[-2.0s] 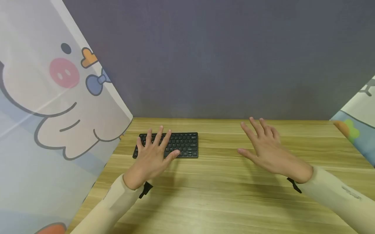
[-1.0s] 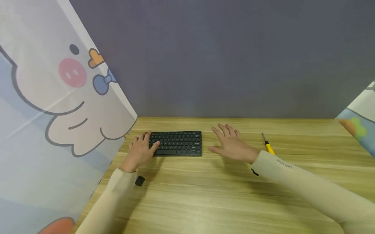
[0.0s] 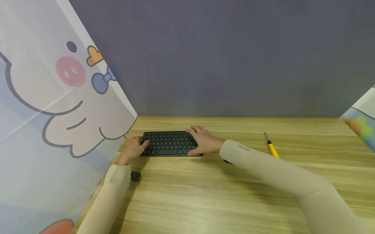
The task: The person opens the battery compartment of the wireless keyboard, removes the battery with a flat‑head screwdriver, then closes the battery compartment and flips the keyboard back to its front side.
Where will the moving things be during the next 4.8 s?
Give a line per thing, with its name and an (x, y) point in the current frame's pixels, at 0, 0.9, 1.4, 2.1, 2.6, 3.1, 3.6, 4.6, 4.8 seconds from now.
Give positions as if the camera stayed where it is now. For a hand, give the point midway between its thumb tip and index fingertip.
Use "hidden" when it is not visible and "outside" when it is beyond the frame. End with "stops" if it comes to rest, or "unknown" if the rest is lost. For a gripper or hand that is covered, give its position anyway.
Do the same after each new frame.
black wireless keyboard: (171, 144) (172, 143) (172, 143) (172, 140) (171, 131) (168, 126) (166, 120) stops
left hand: (141, 140) (140, 140) (141, 140) (136, 134) (132, 128) (140, 123) (143, 124) (153, 122) (155, 122)
right hand: (185, 143) (170, 145) (168, 147) (169, 145) (171, 136) (171, 131) (170, 127) stops

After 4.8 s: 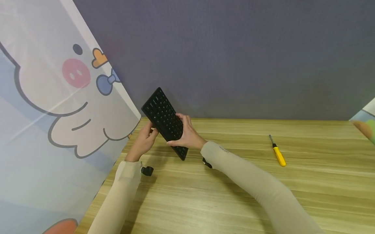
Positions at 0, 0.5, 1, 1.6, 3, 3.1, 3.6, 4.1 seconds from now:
black wireless keyboard: (166, 122) (171, 122) (178, 121) (185, 122) (193, 122) (193, 122) (198, 123) (199, 124)
left hand: (157, 124) (163, 123) (172, 124) (179, 127) (187, 133) (188, 134) (188, 136) (187, 138)
right hand: (171, 129) (173, 124) (178, 114) (185, 104) (194, 106) (195, 107) (205, 108) (208, 109)

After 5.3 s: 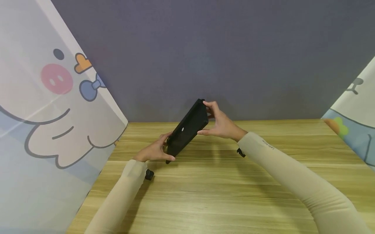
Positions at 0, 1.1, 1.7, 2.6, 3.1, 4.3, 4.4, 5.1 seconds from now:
black wireless keyboard: (187, 130) (181, 135) (178, 137) (177, 142) (173, 144) (170, 147) stops
left hand: (171, 147) (162, 147) (158, 148) (156, 150) (153, 150) (151, 151) (151, 151) (147, 148)
right hand: (201, 118) (203, 125) (202, 129) (201, 139) (198, 143) (195, 148) (195, 148) unknown

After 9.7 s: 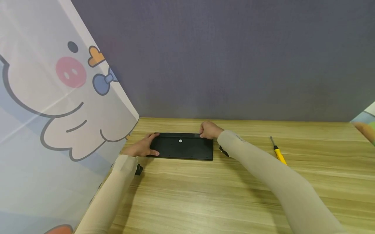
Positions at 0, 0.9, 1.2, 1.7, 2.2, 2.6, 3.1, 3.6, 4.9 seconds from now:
small black battery cover: (199, 135) (202, 127) (207, 126) stops
right hand: (200, 136) (203, 128) (208, 127) (207, 129) (206, 127) (212, 127) (232, 130) (254, 139) (284, 158)

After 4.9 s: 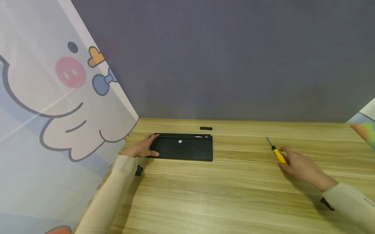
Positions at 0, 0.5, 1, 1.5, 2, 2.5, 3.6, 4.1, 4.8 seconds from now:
yellow-handled screwdriver: (277, 153) (276, 153) (275, 150) (277, 142) (274, 130) (254, 121) (225, 118) (215, 122) (206, 123)
right hand: (283, 159) (288, 166) (288, 157) (287, 144) (286, 128) (265, 117) (234, 116) (221, 116) (209, 119)

